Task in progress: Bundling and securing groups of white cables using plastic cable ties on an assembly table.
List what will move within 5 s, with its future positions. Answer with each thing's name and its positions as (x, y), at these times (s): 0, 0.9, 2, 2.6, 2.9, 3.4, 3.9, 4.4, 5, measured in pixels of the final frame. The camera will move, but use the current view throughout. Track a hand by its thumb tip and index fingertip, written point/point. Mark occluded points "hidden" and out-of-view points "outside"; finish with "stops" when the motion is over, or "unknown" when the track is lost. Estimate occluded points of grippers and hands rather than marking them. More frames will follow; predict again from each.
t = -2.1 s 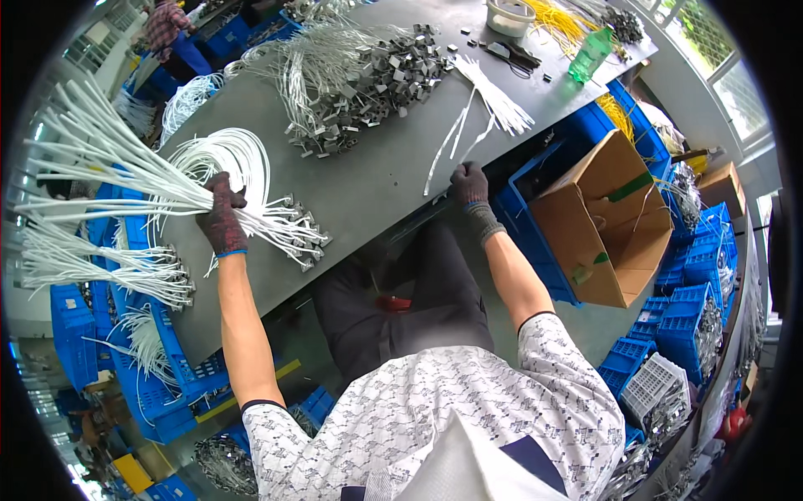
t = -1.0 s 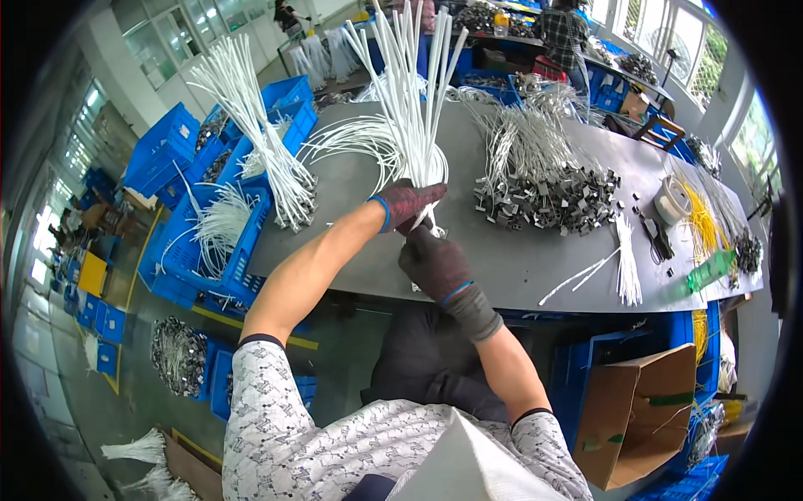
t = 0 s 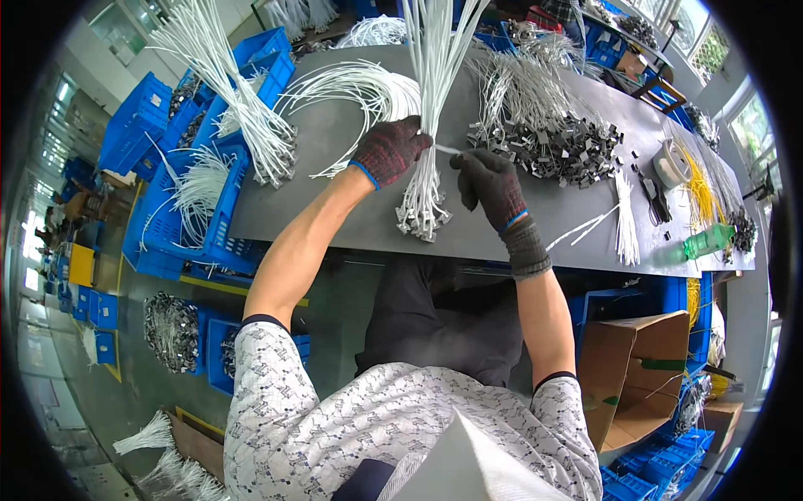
bundle of white cables with metal ends: (428, 125) (420, 122) (441, 116) (429, 111) (445, 115) (411, 120) (409, 131) (421, 122) (420, 126)
white cable tie: (445, 149) (429, 136) (481, 144) (430, 138) (443, 129) (415, 149) (413, 154) (419, 154) (422, 147)
left hand: (426, 145)/(421, 141) (422, 119)/(429, 117) (425, 128)/(425, 118) (423, 113)/(428, 121) (437, 130)/(440, 131) (412, 114)/(422, 116) (410, 134)/(419, 124) (418, 141)/(419, 133) (405, 150)/(401, 147)
right hand: (464, 159)/(455, 170) (438, 108)/(441, 99) (440, 143)/(432, 140) (446, 138)/(443, 136) (446, 128)/(445, 123) (442, 132)/(439, 128) (430, 132)/(433, 131) (429, 139)/(421, 142) (439, 149)/(439, 148)

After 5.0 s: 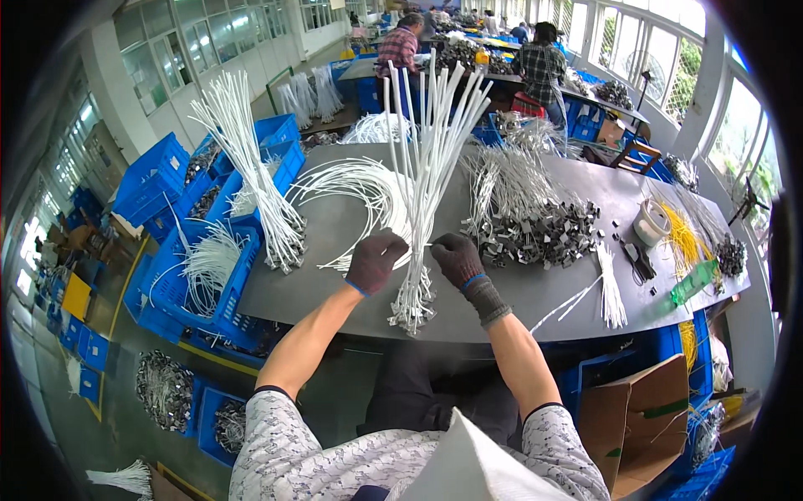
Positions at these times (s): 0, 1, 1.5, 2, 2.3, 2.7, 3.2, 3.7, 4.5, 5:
bundle of white cables with metal ends: (419, 225) (267, 221) (248, 200) (245, 183) (256, 185) (202, 222) outside outside hidden outside
bundle of white cables with metal ends: (257, 179) (257, 179) (257, 179) (256, 173) (256, 169) (203, 202) (184, 499) outside hidden outside
left hand: (406, 247)/(403, 244) (288, 205)/(275, 196) (261, 197)/(243, 192) (259, 189)/(224, 177) (264, 176)/(249, 164) (222, 208)/(215, 205) (206, 489)/(188, 491) outside unknown
right hand: (435, 246)/(435, 245) (553, 394)/(551, 389) (482, 299)/(478, 297) (283, 171)/(274, 162) (276, 195)/(271, 195) (354, 230)/(345, 209) (320, 270)/(306, 259) (244, 374)/(236, 375) (223, 417)/(226, 417) (193, 491)/(196, 491)

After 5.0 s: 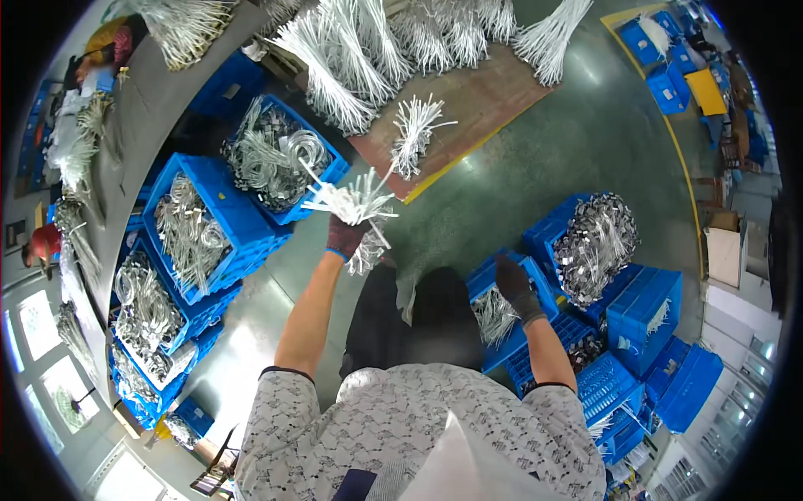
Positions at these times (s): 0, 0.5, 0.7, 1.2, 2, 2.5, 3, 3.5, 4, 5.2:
bundle of white cables with metal ends: (355, 215) (381, 192) (397, 158) (417, 140) (514, 46) (539, 35) (545, 31) (549, 39) (549, 39) (524, 32)
bundle of white cables with metal ends: (360, 207) (386, 190) (401, 157) (420, 141) (512, 47) (538, 36) (546, 33) (550, 38) (550, 38) (527, 32)
bundle of white cables with metal ends: (414, 135) (414, 135) (416, 132) (420, 132) (504, 44) (532, 34) (539, 30) (543, 34) (543, 34) hidden
left hand: (347, 206)/(356, 194) (389, 197)/(385, 186) (407, 173)/(403, 159) (424, 153)/(420, 146) (509, 44)/(485, 33) (531, 27)/(510, 35) (538, 30)/(522, 34) (532, 53)/(516, 55) (565, 72)/(554, 55) (514, 22)/(509, 21)
right hand: (500, 266)/(497, 261) (444, 150)/(441, 131) (419, 133)/(411, 119) (447, 167)/(450, 160) (533, 273)/(535, 265) (572, 249)/(568, 250) (585, 235)/(582, 236) (593, 247)/(587, 245) (608, 235)/(605, 234) (602, 216)/(596, 217)

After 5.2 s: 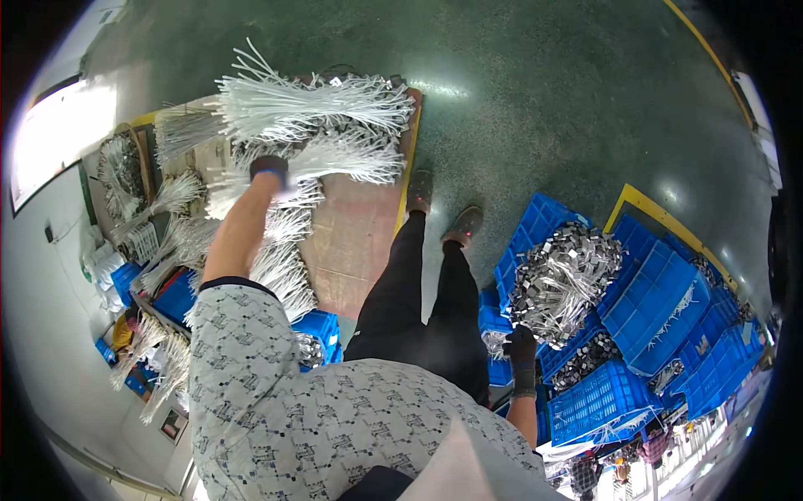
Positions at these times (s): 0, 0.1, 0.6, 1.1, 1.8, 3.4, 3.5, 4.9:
left hand: (279, 183)/(278, 177) (279, 182)/(279, 175) (369, 188)/(366, 160) (521, 205)/(513, 196) (454, 319)/(457, 313) (537, 431)/(539, 428) (540, 433)/(542, 430) (534, 451)/(536, 449)
right hand: (514, 332)/(512, 327) (513, 335)/(513, 329) (500, 329)/(507, 322) (402, 334)/(405, 336) (393, 396)/(396, 392) (459, 447)/(460, 444) (462, 446)/(463, 443) (509, 459)/(509, 456)

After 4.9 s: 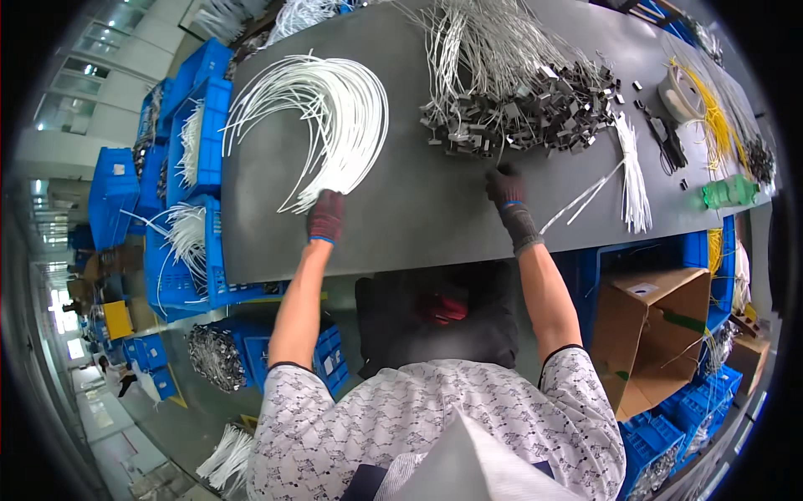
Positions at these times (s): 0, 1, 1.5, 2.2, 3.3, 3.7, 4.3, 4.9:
white sleeve tube: hidden (434, 178) (417, 112) (452, 179) (413, 184) (540, 159) (551, 198) (593, 255)
thin wire with metal end: hidden (510, 251) (505, 266) (513, 312) (505, 310) (547, 318) (538, 298) (543, 308)
left hand: (341, 197)/(337, 195) (471, 204)/(475, 200) (453, 130)/(441, 122) (478, 233)/(480, 231) (471, 223)/(472, 212) (557, 242)/(557, 245) (554, 293)/(551, 291) (556, 338)/(554, 336)
right hand: (487, 167)/(491, 169) (518, 350)/(518, 344) (514, 347)/(516, 343) (528, 372)/(528, 371) (514, 382)/(515, 381) (524, 373)/(530, 367) (538, 348)/(532, 337) (537, 350)/(531, 339)

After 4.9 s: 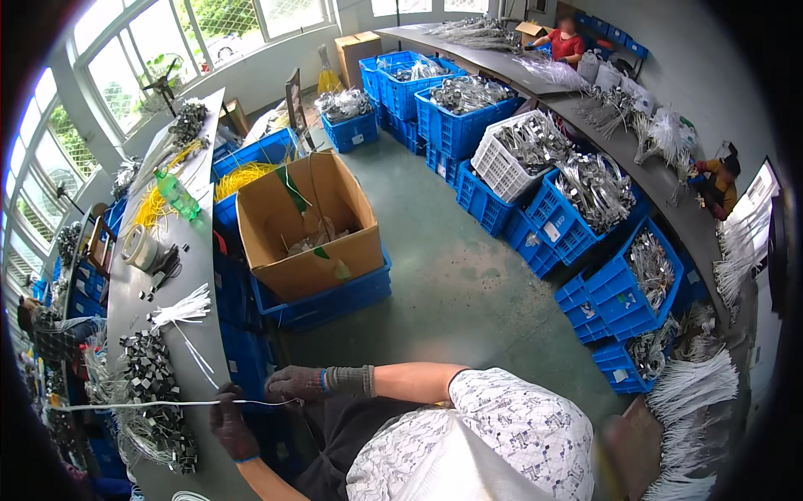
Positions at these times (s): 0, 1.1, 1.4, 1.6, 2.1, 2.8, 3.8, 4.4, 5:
white sleeve tube: (144, 405) (180, 473) (166, 454) (184, 471) (172, 500) (186, 494) stops
thin wire with metal end: (232, 402) (211, 457) (178, 457) (186, 472) outside (176, 497) stops
white sleeve tube: hidden hidden hidden hidden hidden outside outside (207, 483) outside
thin wire with metal end: hidden hidden hidden hidden hidden hidden (184, 419) (274, 378) (252, 436)
left hand: (225, 398)/(233, 396) (259, 431)/(260, 425) (267, 432)/(265, 426) (263, 441)/(263, 435) (241, 494)/(243, 493) outside outside (225, 433)/(226, 433) (197, 475)/(198, 471)
right hand: (274, 392)/(273, 398) (276, 430)/(269, 433) (279, 438)/(267, 437) (290, 450)/(270, 446) (265, 418)/(268, 422) (216, 416)/(215, 412) (193, 428)/(203, 436) (364, 349)/(368, 347) (346, 357)/(348, 354)

